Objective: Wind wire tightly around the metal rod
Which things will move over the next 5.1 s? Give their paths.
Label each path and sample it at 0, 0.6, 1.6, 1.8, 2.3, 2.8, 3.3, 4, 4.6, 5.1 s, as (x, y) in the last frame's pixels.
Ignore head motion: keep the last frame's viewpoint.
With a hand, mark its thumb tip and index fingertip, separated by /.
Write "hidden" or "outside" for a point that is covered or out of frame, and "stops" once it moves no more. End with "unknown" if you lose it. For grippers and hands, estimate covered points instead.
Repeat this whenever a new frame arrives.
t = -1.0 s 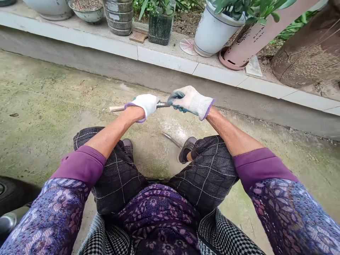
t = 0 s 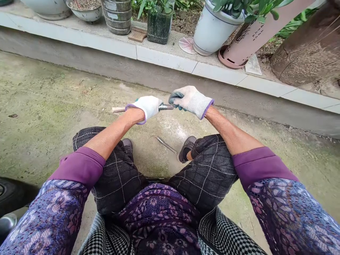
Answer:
long wire-wrapped rod: (143, 108) (145, 98) (146, 97) (140, 100) (145, 107) (142, 93) (144, 109) (137, 96) (147, 102) (138, 103)
short rod with wire coil: (166, 145) (167, 146) (161, 147) (163, 148) (160, 148) (159, 150) (155, 150) (151, 150) stops
thin silver wire: (167, 106) (163, 94) (164, 93) (164, 96) (166, 103) (162, 90) (165, 104) (160, 90) (166, 97) (163, 97)
left hand: (158, 109)/(157, 111) (159, 96)/(159, 97) (159, 98)/(160, 98) (155, 99)/(154, 100) (160, 111)/(160, 111) (154, 94)/(154, 93) (158, 112)/(159, 113) (151, 95)/(151, 95) (162, 103)/(162, 103) (153, 101)/(153, 101)
right hand: (173, 103)/(170, 105) (168, 104)/(166, 106) (168, 105)/(166, 106) (170, 106)/(167, 108) (170, 102)/(166, 104) (169, 99)/(166, 99) (169, 98)/(167, 97) (170, 98)/(168, 98) (169, 96)/(170, 95) (168, 101)/(166, 103)

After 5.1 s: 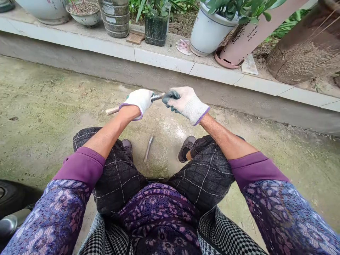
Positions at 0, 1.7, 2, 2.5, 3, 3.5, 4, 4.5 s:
long wire-wrapped rod: (137, 103) (146, 98) (141, 95) (145, 107) (148, 92) (147, 91) (145, 91) (143, 111)
short rod with wire coil: (149, 148) (143, 148) (143, 144) (140, 143) (142, 141) stops
thin silver wire: (160, 98) (163, 91) (158, 91) (164, 103) (164, 86) (161, 84) (160, 87) (165, 105)
left hand: (152, 102)/(151, 102) (162, 102)/(163, 98) (152, 94)/(153, 93) (159, 108)/(159, 109) (164, 94)/(162, 90) (165, 90)/(162, 88) (159, 89)/(158, 87) (159, 118)/(160, 118)
right hand: (166, 102)/(163, 103) (163, 95)/(166, 96) (160, 102)/(161, 103) (163, 98)/(164, 98) (161, 95)/(161, 90) (162, 97)/(161, 92) (163, 102)/(162, 97) (167, 100)/(169, 99)

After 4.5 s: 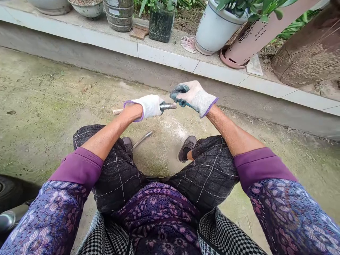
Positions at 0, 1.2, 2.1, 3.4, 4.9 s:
long wire-wrapped rod: (146, 109) hidden (151, 98) (149, 93) (145, 96)
short rod with wire coil: (143, 139) (144, 138) (142, 134) (146, 132) (153, 120)
thin silver wire: (168, 103) (167, 92) (167, 91) (169, 88) (164, 91)
right hand: (171, 99)/(173, 98) (168, 95)/(170, 95) (168, 98)/(169, 98) (174, 97)/(173, 99) (169, 105)/(165, 108)

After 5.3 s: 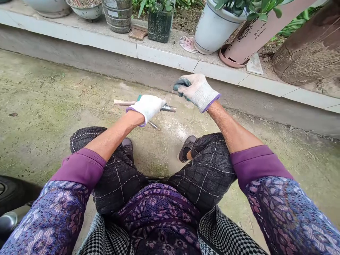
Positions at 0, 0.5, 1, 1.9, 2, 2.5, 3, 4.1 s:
long wire-wrapped rod: (146, 106) (146, 96) (147, 100) (147, 108) (149, 107) (146, 100) (151, 105) (151, 94)
short rod with wire coil: (150, 123) (151, 121) (150, 123) (153, 120) (153, 120) (157, 117) stops
thin silver wire: (171, 98) (167, 91) (171, 98) (170, 107) (170, 104) (168, 93) (171, 99) (165, 88)
left hand: (159, 106)/(159, 107) (158, 92)/(158, 93) unknown
right hand: (177, 91)/(174, 92) (176, 102)/(174, 103) (174, 96)/(172, 97) (177, 103)/(172, 105) (176, 101)/(172, 102) (175, 104)/(172, 106) (175, 96)/(174, 98) (168, 97)/(167, 98)

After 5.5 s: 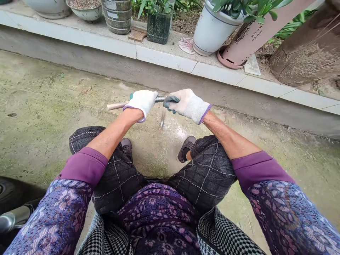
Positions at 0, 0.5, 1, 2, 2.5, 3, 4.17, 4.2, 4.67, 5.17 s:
long wire-wrapped rod: (140, 103) (151, 96) (142, 103) (142, 106) (154, 95) (162, 91) (189, 90) (188, 92) (191, 118) (195, 103)
short rod with wire coil: (163, 117) (159, 120) (166, 117) (163, 117) (166, 122) (167, 121) (167, 121) (167, 121) (165, 122) (168, 121)
thin silver wire: (162, 100) (165, 89) (164, 101) (165, 103) (170, 84) (158, 76) (177, 93) (177, 94) (168, 114) (175, 97)
left hand: (152, 100)/(152, 100) (163, 96)/(164, 95) (153, 100)/(155, 101) (154, 104)/(156, 105) (171, 90)/(171, 90) (160, 64)/(157, 69) (169, 91)/(171, 93) (170, 93)/(171, 95) (164, 110)/(167, 109) (170, 103)/(171, 103)
right hand: (169, 106)/(165, 109) (170, 92)/(171, 93) (171, 103)/(168, 106) (169, 99)/(166, 101) (167, 93)/(169, 94) (162, 98)/(165, 82) (181, 88)/(183, 92) (181, 90)/(183, 93) (185, 124)/(182, 121) (186, 106)/(183, 103)

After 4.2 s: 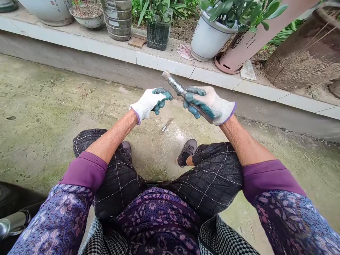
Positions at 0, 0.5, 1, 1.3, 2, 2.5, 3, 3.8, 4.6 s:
long wire-wrapped rod: (187, 96) (190, 122) (194, 107) (187, 110) (191, 107) (190, 120) (192, 109) (191, 102) (190, 108)
short rod with wire coil: (167, 125) (165, 126) (168, 125) (163, 129) (167, 130) (165, 133) (168, 133) (165, 137) (165, 137)
thin silver wire: (176, 98) (168, 118) (174, 101) (171, 105) (172, 101) (169, 119) (171, 105) (175, 99) (171, 104)
left hand: (169, 97)/(171, 99) (164, 114)/(166, 113) (170, 107)/(171, 107) (167, 109)/(168, 109) (167, 109)/(169, 109) (161, 117)/(166, 117) (167, 111)/(168, 111) (167, 104)/(170, 103) (167, 111)/(168, 110)
right hand: (180, 95)/(182, 98) (184, 127)/(182, 124) (185, 110)/(182, 107) (181, 114)/(180, 112) (181, 110)/(180, 106) (184, 126)/(179, 123) (183, 113)/(180, 110) (187, 107)/(184, 105) (182, 111)/(179, 108)

